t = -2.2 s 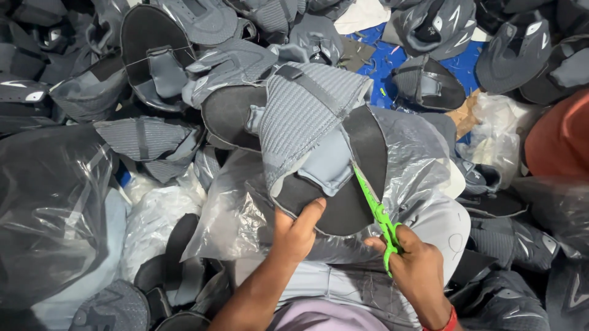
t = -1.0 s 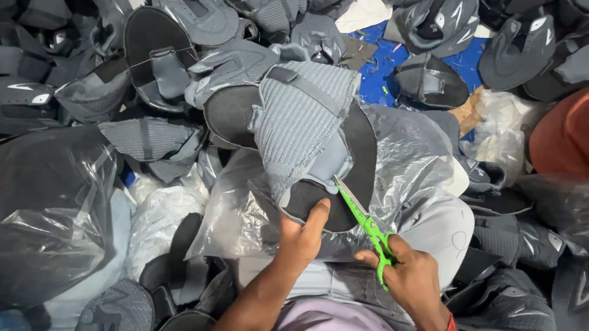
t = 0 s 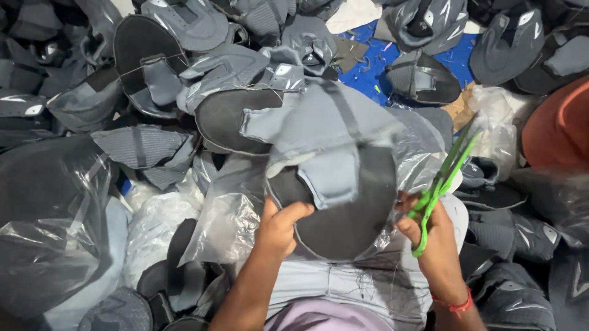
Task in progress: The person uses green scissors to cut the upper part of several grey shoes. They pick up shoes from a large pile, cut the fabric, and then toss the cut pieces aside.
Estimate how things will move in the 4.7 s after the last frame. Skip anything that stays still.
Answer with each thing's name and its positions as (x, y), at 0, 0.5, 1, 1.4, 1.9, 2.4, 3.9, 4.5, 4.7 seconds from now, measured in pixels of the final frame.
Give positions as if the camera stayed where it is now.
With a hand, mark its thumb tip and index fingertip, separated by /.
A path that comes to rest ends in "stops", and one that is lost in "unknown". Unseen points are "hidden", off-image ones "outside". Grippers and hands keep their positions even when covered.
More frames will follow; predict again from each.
green scissors: (438, 187) (449, 176) (435, 172) (457, 162) (454, 158) (389, 149) (374, 179) (350, 252) (344, 271)
grey shoe upper: (333, 165) (358, 184) (344, 203) (378, 186) (351, 169) (388, 156) hidden hidden hidden
grey shoe upper: hidden hidden hidden hidden hidden hidden hidden (279, 125) (314, 118)
left hand: (306, 208)/(297, 171) (297, 188)/(332, 179) (295, 187)/(319, 178) (361, 256)/(350, 221) (339, 218)/(339, 196) (389, 188)/(393, 179) (456, 247)/(488, 236) (284, 157)/(282, 150) (269, 171)/(284, 145)
right hand: (400, 218)/(410, 209) (386, 211)/(390, 195) (385, 217)/(386, 203) (403, 190)/(410, 173) (427, 181)/(420, 184) (373, 202)/(370, 199) (359, 211)/(358, 207) (368, 275)/(367, 268) (358, 311)/(368, 299)

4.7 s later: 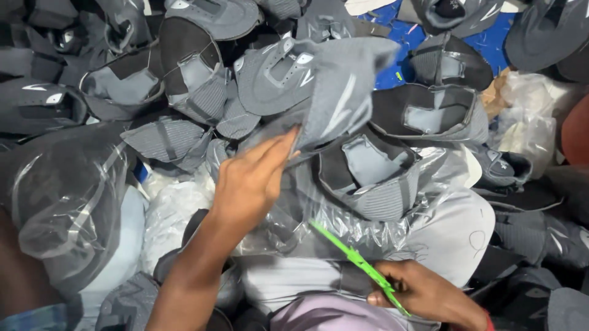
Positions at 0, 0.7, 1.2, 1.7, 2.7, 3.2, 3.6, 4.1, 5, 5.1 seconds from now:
green scissors: (359, 261) (342, 204) (423, 192) (450, 156) (398, 209) (400, 209) (399, 207) (391, 217) (445, 181) (442, 172)
grey shoe upper: (329, 99) (291, 91) (320, 173) (355, 147) (311, 133) (314, 140) (313, 140) (320, 146) (337, 148) (349, 158)
left hand: (282, 156)/(296, 128) (273, 152)/(265, 128) (312, 203)/(315, 197) (318, 191)/(319, 163) (307, 171)/(306, 139) (313, 175)/(309, 139) (307, 174)/(301, 141) (314, 170)/(312, 141) (310, 182)/(308, 151) (315, 188)/(313, 155)
right hand: (372, 302)/(382, 291) (351, 234)/(347, 256) (421, 198)/(417, 197) (407, 197)/(401, 191) (380, 241)/(415, 241) (380, 233)/(421, 244) (384, 234)/(420, 241) (378, 244)/(414, 242) (411, 221)/(415, 213) (431, 222)/(417, 208)

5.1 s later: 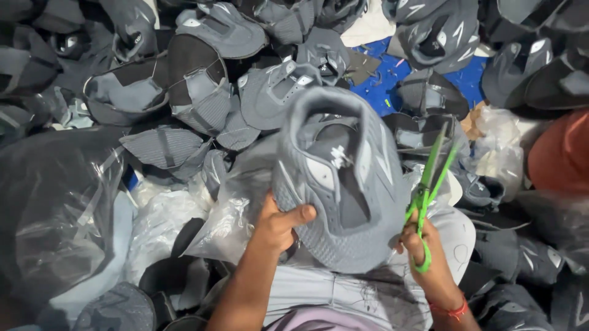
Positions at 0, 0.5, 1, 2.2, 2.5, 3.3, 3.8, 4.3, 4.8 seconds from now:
green scissors: (423, 195) (492, 175) (431, 187) (473, 194) (436, 185) (497, 193) (393, 235) (388, 227) (387, 227)
grey shoe upper: (341, 179) (385, 165) (355, 174) (307, 182) (333, 230) (394, 199) (327, 148) (335, 150) (333, 157)
left hand: (309, 207)/(307, 175) (330, 199)/(292, 161) (348, 226)/(310, 180) (307, 204)/(299, 184) (315, 196)/(318, 176) (366, 231)/(369, 210) (318, 191)/(319, 174) (324, 196)/(323, 176) (324, 197)/(323, 181)
right hand: (415, 241)/(401, 228) (408, 198)/(404, 161) (364, 228)/(365, 188) (397, 215)/(413, 214) (391, 226)/(399, 212) (427, 203)/(439, 189) (383, 259)/(411, 256) (380, 253)/(409, 256) (377, 248)/(407, 253)

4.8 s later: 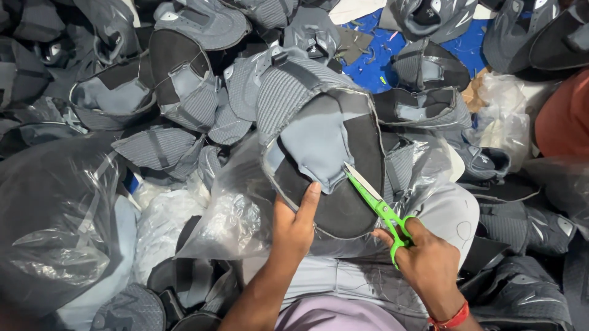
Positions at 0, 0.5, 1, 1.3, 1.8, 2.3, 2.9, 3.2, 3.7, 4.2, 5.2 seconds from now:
green scissors: (384, 211) (378, 217) (379, 224) (377, 224) (427, 210) (481, 193) (483, 210) (445, 185) (483, 183) (472, 193) (380, 230)
grey shoe upper: (320, 145) (325, 143) (336, 158) (337, 160) (336, 156) (379, 182) (326, 164) (329, 160) (376, 203) (370, 219) (298, 219)
left hand: (314, 187)/(312, 170) (309, 186)/(305, 167) (309, 189)/(305, 168) (313, 189)/(308, 167) (309, 187)/(309, 165) (310, 212)/(312, 197) (370, 228)/(369, 184) (325, 210)/(319, 169) (310, 181)/(328, 165) (317, 182)/(326, 183) (265, 166)/(268, 160)
right hand: (375, 234)/(407, 236) (375, 240)/(410, 241) (376, 247)/(410, 243) (374, 248)/(408, 245) (400, 237)/(412, 236) (408, 217)/(416, 213) (413, 216)/(403, 204) (404, 220)/(398, 218) (428, 228)/(425, 186) (425, 245)/(418, 204) (402, 277)/(380, 283)

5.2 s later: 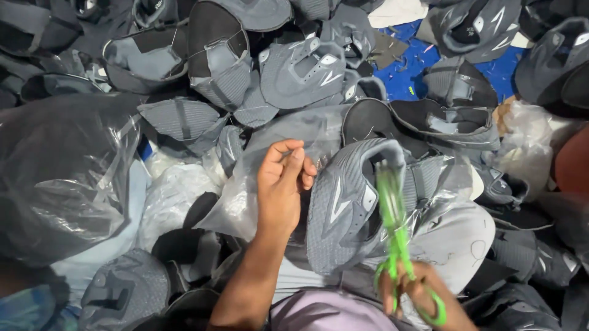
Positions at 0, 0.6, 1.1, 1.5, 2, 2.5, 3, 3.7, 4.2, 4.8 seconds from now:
green scissors: (398, 234) (346, 251) (373, 239) (443, 218) (402, 211) (496, 188) (437, 179) (454, 187) (457, 178) (456, 171)
grey shoe upper: (352, 202) (352, 202) (352, 202) (354, 217) (346, 238) (405, 195) hidden hidden hidden hidden
grey shoe upper: (391, 143) (391, 143) (391, 143) (391, 143) (391, 143) (391, 143) (391, 143) (405, 161) (403, 165) (407, 172)
left hand: (296, 152)/(300, 146) (313, 170)/(318, 160) (304, 156)/(286, 129) (317, 164)/(309, 149) (312, 151)/(335, 152) (370, 205)/(359, 164) (468, 259)/(532, 220) (365, 191)/(383, 179) (363, 193)/(379, 186) (364, 200)/(368, 185)
right hand: (416, 283)/(387, 286) (380, 287)/(365, 322) (374, 289)/(369, 309) (428, 260)/(415, 273) (388, 253)/(379, 238) (449, 209)/(441, 202) (431, 205)/(408, 206) (459, 209)/(447, 225) (462, 183)/(472, 220) (460, 197)/(464, 220)

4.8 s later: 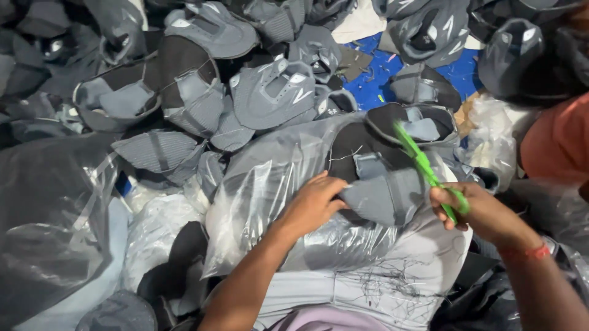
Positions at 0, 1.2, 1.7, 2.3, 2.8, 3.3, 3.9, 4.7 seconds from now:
green scissors: (425, 167) (407, 192) (460, 240) (418, 197) (429, 201) (436, 193) (511, 156) (516, 147)
grey shoe upper: (377, 175) (301, 159) (261, 136) (334, 180) (350, 202) (356, 201) (392, 136) (387, 139)
left hand: (344, 207)/(346, 191) (243, 188)/(257, 155) (283, 173)/(261, 157) (268, 167)/(280, 161) (365, 214)/(344, 181) (229, 165)/(236, 172) (399, 279)/(395, 206) (393, 269)/(379, 207)
right hand: (432, 191)/(440, 213) (404, 221)/(388, 228) (398, 212)/(406, 210) (380, 230)/(390, 212) (374, 230)/(384, 232) (388, 222)/(405, 220) (419, 175)/(427, 149) (427, 155)/(446, 148)

